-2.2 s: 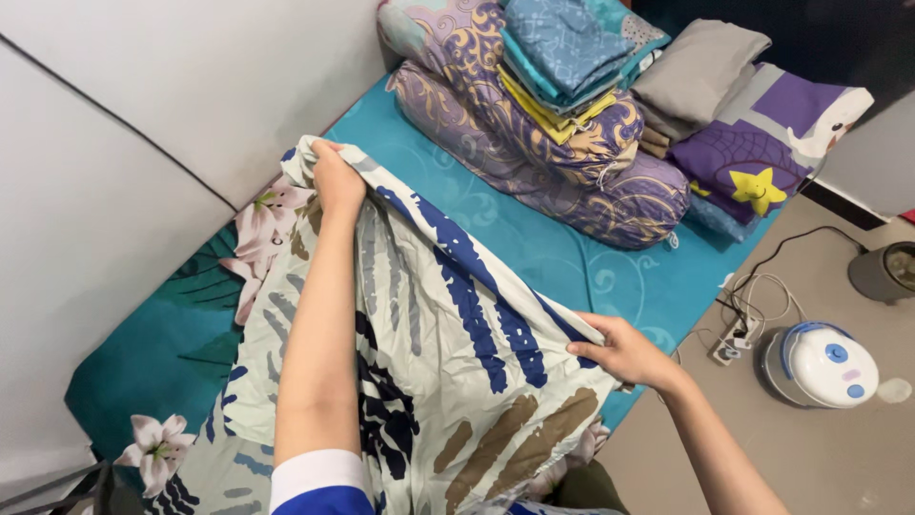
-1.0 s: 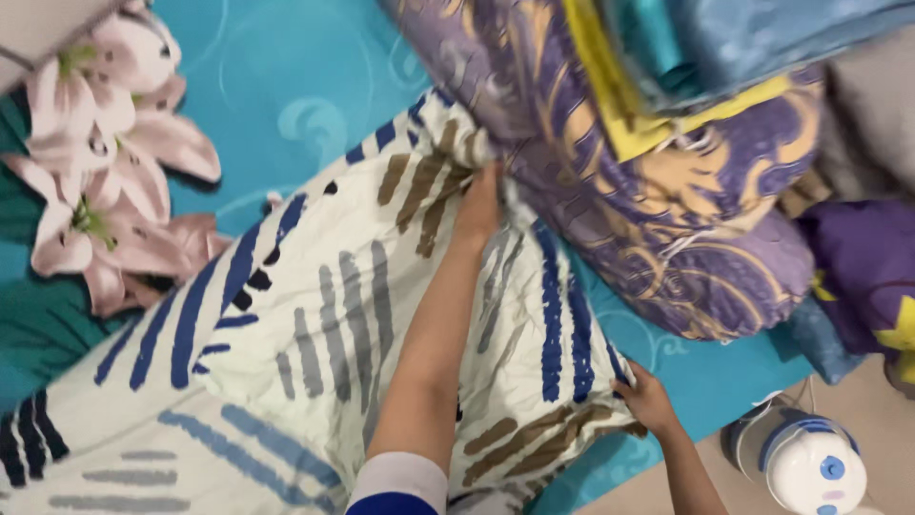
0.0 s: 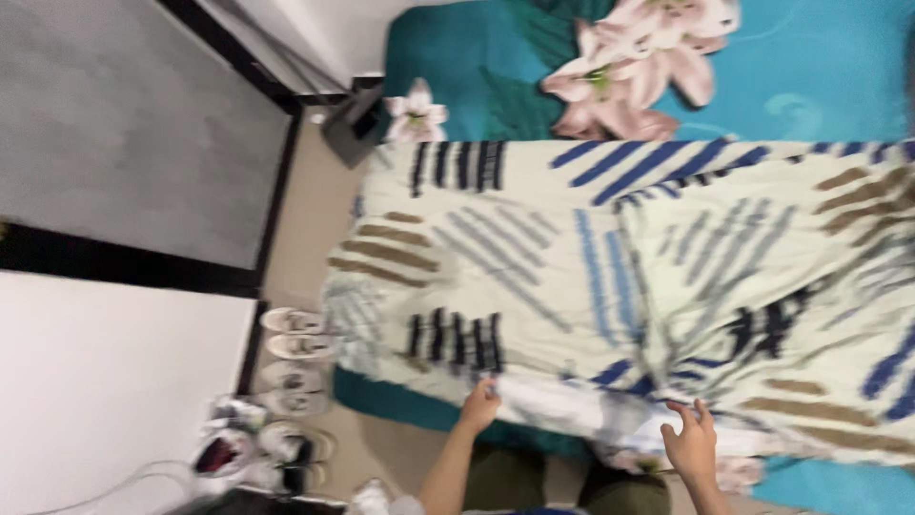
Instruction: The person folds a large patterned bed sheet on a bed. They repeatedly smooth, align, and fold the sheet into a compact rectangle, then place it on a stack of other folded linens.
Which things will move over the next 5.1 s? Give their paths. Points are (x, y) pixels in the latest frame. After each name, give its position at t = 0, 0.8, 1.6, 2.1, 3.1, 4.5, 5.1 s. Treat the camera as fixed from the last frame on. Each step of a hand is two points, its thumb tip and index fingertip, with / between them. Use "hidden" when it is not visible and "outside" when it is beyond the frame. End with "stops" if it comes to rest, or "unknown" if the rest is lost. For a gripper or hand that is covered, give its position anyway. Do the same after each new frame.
pale green bed sheet with brushstroke stripes: (629, 293) (523, 265) (495, 286) (485, 290) (425, 245) (457, 254) (435, 254)
left hand: (502, 391)/(496, 372) (334, 416)/(332, 400) (342, 320)/(353, 326) (317, 339)/(314, 336) (269, 356)/(276, 349) (229, 324)/(240, 320) (220, 313)/(240, 312)
right hand: (659, 416)/(666, 390) (451, 419)/(446, 406) (437, 353)/(438, 354) (446, 354)/(447, 347) (334, 286)/(339, 280) (280, 350)/(279, 336) (248, 361)/(246, 333)

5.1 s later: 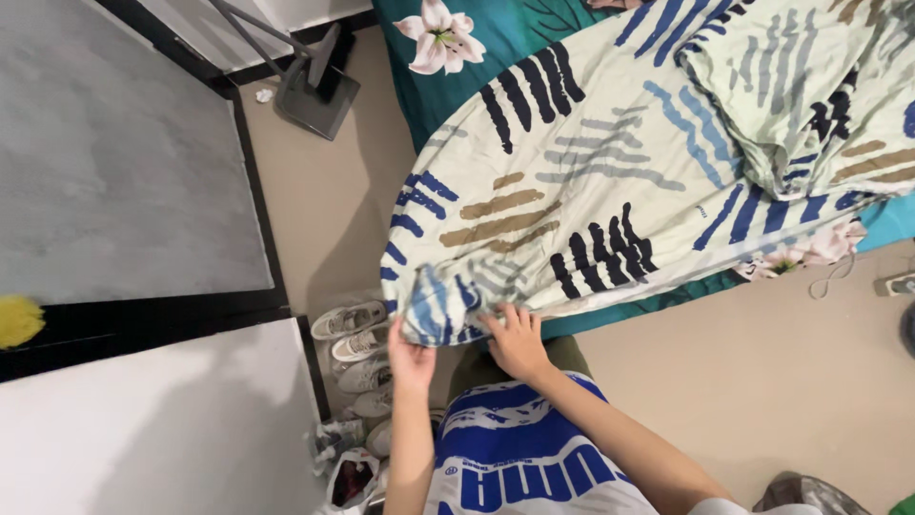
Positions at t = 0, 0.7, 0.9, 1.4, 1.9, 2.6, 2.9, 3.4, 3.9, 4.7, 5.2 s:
pale green bed sheet with brushstroke stripes: (658, 164) (666, 164) (666, 171) (645, 167) (648, 160) (647, 142) (650, 144) (642, 146) (616, 144) (596, 174) (626, 218)
left hand: (400, 320)/(413, 313) (427, 321)/(426, 315) (429, 323)/(432, 320) (447, 334)/(452, 332) (459, 322)/(458, 319) (458, 311)/(461, 310) (457, 304)/(470, 303) (445, 246)/(458, 247) (340, 173)/(320, 153) (283, 157)/(274, 143) (437, 352)/(434, 344)
right hand: (495, 344)/(483, 317) (462, 348)/(452, 334) (465, 346)/(454, 334) (468, 292)/(472, 290) (481, 345)/(468, 331) (474, 350)/(471, 313) (493, 346)/(469, 319) (483, 330)/(467, 315) (500, 309)/(491, 295) (423, 356)/(420, 336) (381, 366)/(381, 353)

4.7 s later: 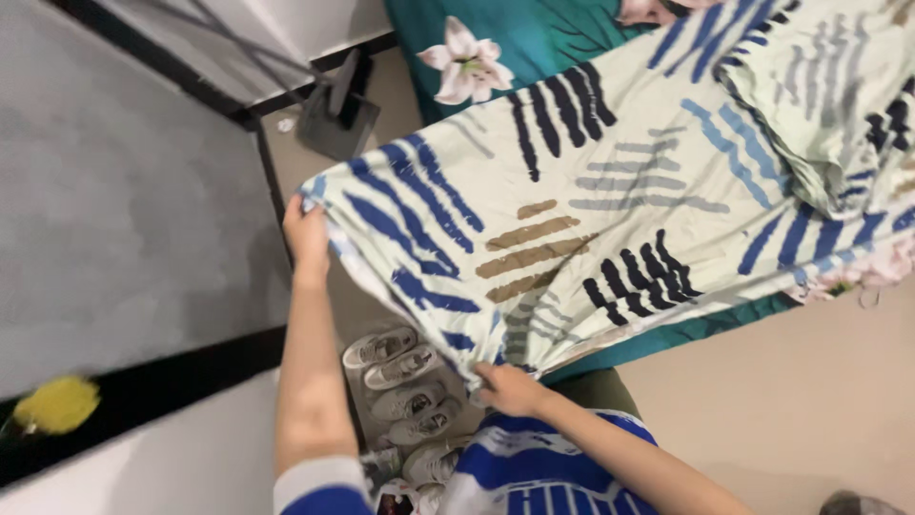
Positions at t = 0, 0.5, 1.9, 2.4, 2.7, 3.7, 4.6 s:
pale green bed sheet with brushstroke stripes: (650, 186) (683, 224) (671, 217) (676, 197) (678, 199) (685, 185) (754, 130)
left hand: (318, 203)/(308, 189) (492, 384)/(487, 374) (489, 430)/(483, 414) (638, 338)/(637, 326) (633, 326)/(634, 319) (627, 358)/(618, 350) (799, 60)/(779, 59)
right hand: (482, 393)/(476, 371) (436, 404)/(434, 389) (662, 374)/(652, 368) (773, 275)/(774, 272) (795, 244)/(793, 253) (856, 256)/(866, 246) (875, 173)/(856, 174)

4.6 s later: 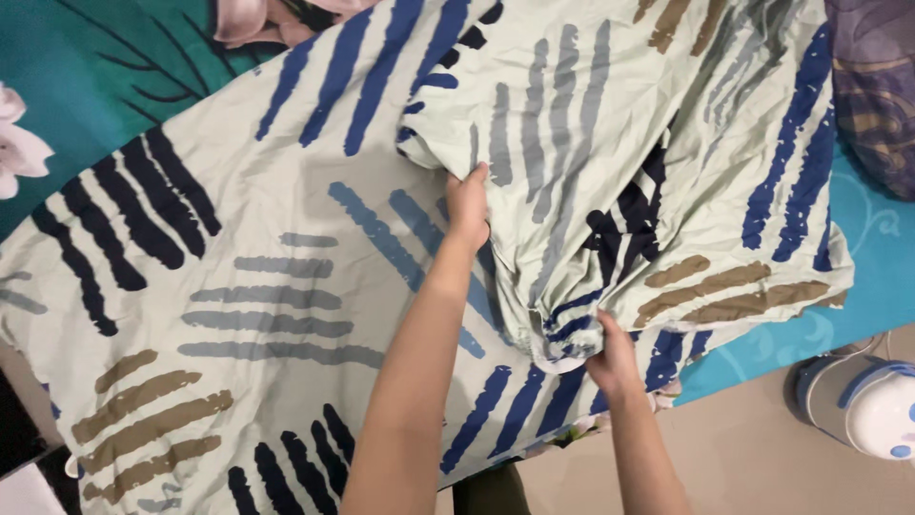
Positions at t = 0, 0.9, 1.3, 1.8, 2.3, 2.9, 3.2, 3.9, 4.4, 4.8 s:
pale green bed sheet with brushstroke stripes: (436, 265) (304, 293) (350, 283) (319, 261) (400, 212) (403, 257) (437, 263) (615, 103) (588, 125) (516, 160)
left hand: (483, 165)/(474, 152) (31, 314)/(8, 288) (116, 334)/(75, 317) (350, 218)/(348, 206) (568, 159)/(563, 114) (527, 89)/(513, 49) (577, 24)/outside outside (681, 76)/(704, 28) (669, 105)/(691, 66)
right hand: (600, 312)/(587, 305) (216, 465)/(235, 443) (292, 438)/(295, 425) (546, 323)/(583, 313) (574, 307)/(576, 291) (624, 319)/(599, 289) (685, 301)/(666, 262) (893, 213)/(893, 168) (788, 279)/(809, 268) (775, 298)/(787, 283)

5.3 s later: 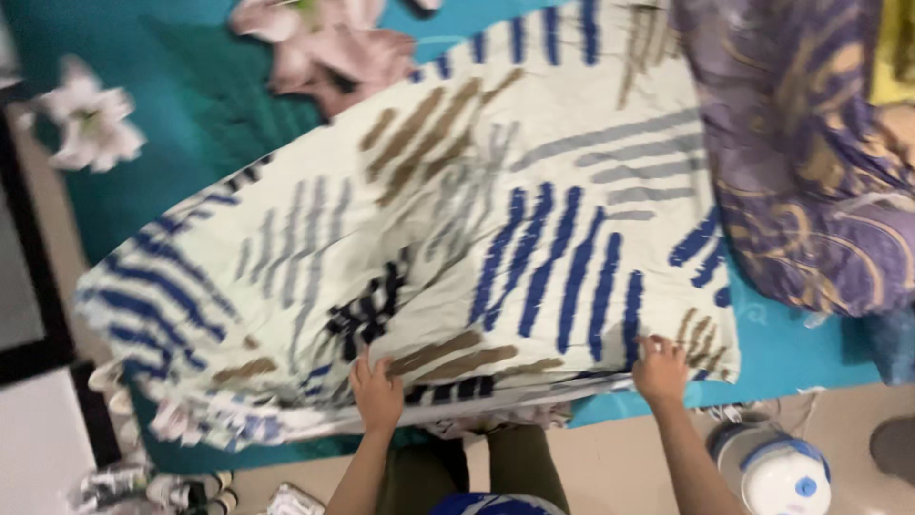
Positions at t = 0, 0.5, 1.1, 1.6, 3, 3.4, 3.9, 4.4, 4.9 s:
pale green bed sheet with brushstroke stripes: (457, 250) (424, 292) (393, 272) (354, 294) (335, 292) (355, 281) (372, 249) (373, 255) (361, 261)
left hand: (393, 378)/(390, 360) (323, 466)/(320, 453) (276, 428)/(261, 437) (280, 428)/(281, 419) (282, 435)/(287, 426) (269, 420)/(273, 395) (251, 266)/(243, 264) (272, 218)/(267, 222) (180, 257)/(175, 263)
right hand: (640, 363)/(637, 337) (450, 436)/(448, 421) (368, 395)/(370, 366) (386, 381)/(372, 366) (290, 399)/(278, 385) (284, 433)/(270, 384) (273, 419)/(274, 372) (279, 424)/(274, 388) (271, 427)/(279, 387)

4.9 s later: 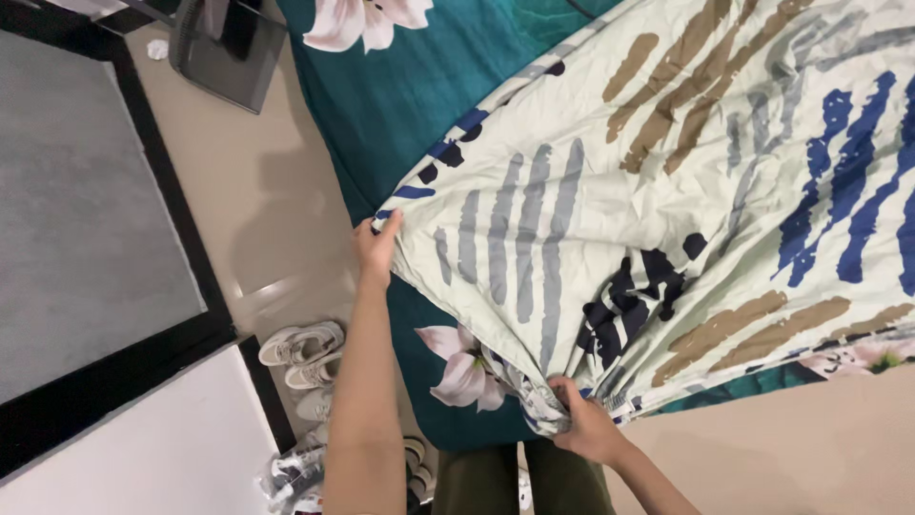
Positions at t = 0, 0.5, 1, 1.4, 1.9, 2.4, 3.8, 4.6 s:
pale green bed sheet with brushstroke stripes: (672, 222) (649, 246) (657, 223) (707, 186) (713, 153) (771, 144) (657, 183) (672, 190)
left hand: (398, 215)/(386, 222) (358, 199)/(338, 167) (320, 177)/(322, 175) (287, 115)/(258, 113) (300, 160)/(268, 154) (347, 221)/(336, 208) (528, 339)/(514, 343) (641, 345)/(648, 332)
right hand: (556, 437)/(551, 385) (526, 445)/(507, 406) (466, 408)/(477, 395) (509, 422)/(503, 370) (684, 337)/(682, 319) (666, 42)/outside (757, 297)/(759, 300) (844, 293)/(843, 292)

